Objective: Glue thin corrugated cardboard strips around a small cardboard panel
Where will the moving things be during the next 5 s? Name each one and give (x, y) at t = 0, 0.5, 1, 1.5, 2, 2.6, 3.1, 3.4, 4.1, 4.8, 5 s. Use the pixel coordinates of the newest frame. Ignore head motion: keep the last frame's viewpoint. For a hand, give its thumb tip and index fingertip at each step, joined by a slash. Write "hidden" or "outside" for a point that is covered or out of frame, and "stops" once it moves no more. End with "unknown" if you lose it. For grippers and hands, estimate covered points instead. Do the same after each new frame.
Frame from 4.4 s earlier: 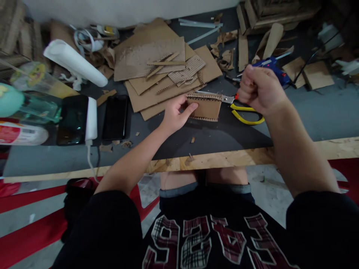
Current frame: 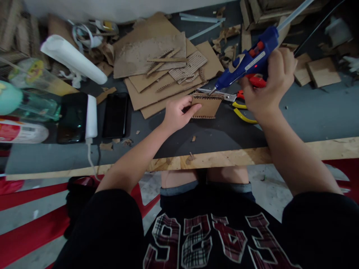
right hand: (240, 77)/(256, 54) (241, 79)/(258, 54) (240, 80)/(259, 56) (235, 84)/(256, 57) (236, 84)/(255, 58) (238, 82)/(255, 57) (238, 80)/(252, 57) (237, 81)/(253, 57) (238, 80)/(254, 56) (240, 80)/(256, 53) (242, 80)/(256, 52)

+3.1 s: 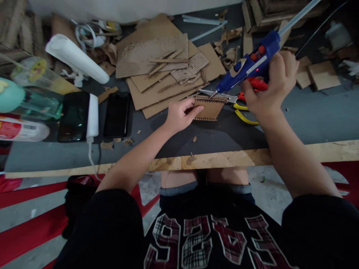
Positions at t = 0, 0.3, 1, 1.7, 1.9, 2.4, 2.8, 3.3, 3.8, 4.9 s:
blue hot glue gun: (254, 63) (253, 63) (254, 63) (256, 65) (257, 65) (268, 59) (267, 61) (261, 65) (261, 66) (259, 59)
small cardboard panel with corrugated edging: (209, 108) (208, 108) (209, 109) (209, 109) (209, 109) (209, 110) (209, 108) (209, 107) (209, 108) (193, 90)
left hand: (204, 107)/(189, 114) (204, 107)/(189, 114) (204, 107)/(190, 115) (204, 108)/(189, 116) (204, 108)/(188, 116) (204, 109)/(192, 116) (204, 107)/(189, 115) (202, 106)/(194, 113) (204, 108)/(187, 116) (186, 88)/(184, 91)
right hand: (239, 82)/(254, 59) (238, 83)/(254, 59) (239, 82)/(255, 58) (241, 82)/(257, 56) (243, 82)/(258, 55) (247, 80)/(274, 45) (244, 85)/(269, 50) (245, 84)/(265, 48) (241, 86)/(261, 56) unknown

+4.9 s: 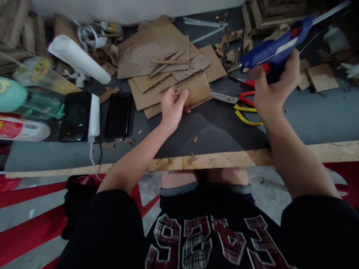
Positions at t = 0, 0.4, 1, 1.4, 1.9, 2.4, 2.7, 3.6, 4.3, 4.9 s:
blue hot glue gun: (260, 61) (259, 59) (266, 66) (267, 69) (264, 68) (270, 71) stops
small cardboard panel with corrugated edging: (194, 91) (205, 103) (206, 106) (209, 116) stops
thin corrugated cardboard strip: (171, 62) (171, 62) (171, 62) (171, 62) (171, 62) (182, 61) (177, 64) (197, 96) (194, 94) (189, 88)
left hand: (187, 89)/(186, 92) (201, 102)/(191, 95) (207, 124)/(203, 113) (196, 121)/(198, 121) (181, 88)/(179, 82) (181, 66)/(183, 60) (174, 70)/(173, 70) (190, 100)/(188, 102) (199, 100)/(198, 98) (209, 96)/(207, 96)

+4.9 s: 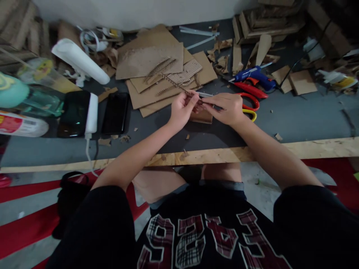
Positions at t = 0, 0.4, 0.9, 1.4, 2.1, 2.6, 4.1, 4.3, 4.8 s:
thin corrugated cardboard strip: (181, 88) (182, 85) (187, 82) (184, 84) (183, 81) (180, 82) (181, 81) (181, 82) (184, 81)
left hand: (198, 95)/(199, 96) (199, 98)/(198, 96) (203, 100)/(200, 97) (203, 102)/(202, 99) (203, 102)/(202, 100) (202, 104)/(200, 102) stops

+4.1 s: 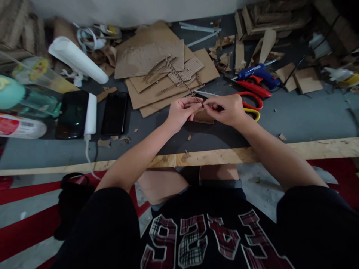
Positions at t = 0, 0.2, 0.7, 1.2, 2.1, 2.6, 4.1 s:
thin corrugated cardboard strip: (183, 81) (183, 82) (186, 82) (185, 81) (200, 85) (195, 83) (208, 94)
left hand: (204, 104)/(202, 101) (205, 105)/(202, 102) (205, 106)/(203, 103) (206, 107)/(205, 103) (202, 119)/(202, 120) (205, 111)/(199, 103) (202, 111)/(203, 110)
right hand: (206, 106)/(204, 107) (207, 106)/(204, 107) (209, 108)/(204, 108) (209, 109)/(206, 109) (208, 118)/(207, 117) (210, 113)/(207, 113) (210, 112)/(208, 113)

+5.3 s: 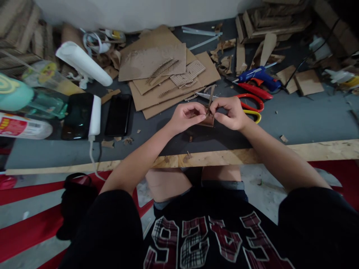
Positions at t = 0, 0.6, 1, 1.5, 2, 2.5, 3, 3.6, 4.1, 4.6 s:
thin corrugated cardboard strip: (211, 99) (201, 78) (212, 83) (211, 80) (211, 78) (208, 82) (202, 99) (194, 97) (187, 95) (183, 100)
left hand: (207, 118)/(203, 117) (204, 112)/(198, 98) (202, 112)/(204, 106) (201, 110)/(204, 107) (200, 108)/(205, 107) (195, 101)/(196, 100) (192, 99)/(192, 108) (189, 91)/(191, 97) (200, 102)/(198, 105) (206, 106)/(203, 108)
right hand: (212, 115)/(214, 117) (205, 109)/(202, 109) (206, 112)/(204, 112) (207, 110)/(205, 111) (209, 107)/(209, 109) (219, 96)/(216, 83) (214, 98)/(208, 90) (206, 110)/(205, 109) (206, 112)/(203, 103) (209, 110)/(203, 109)

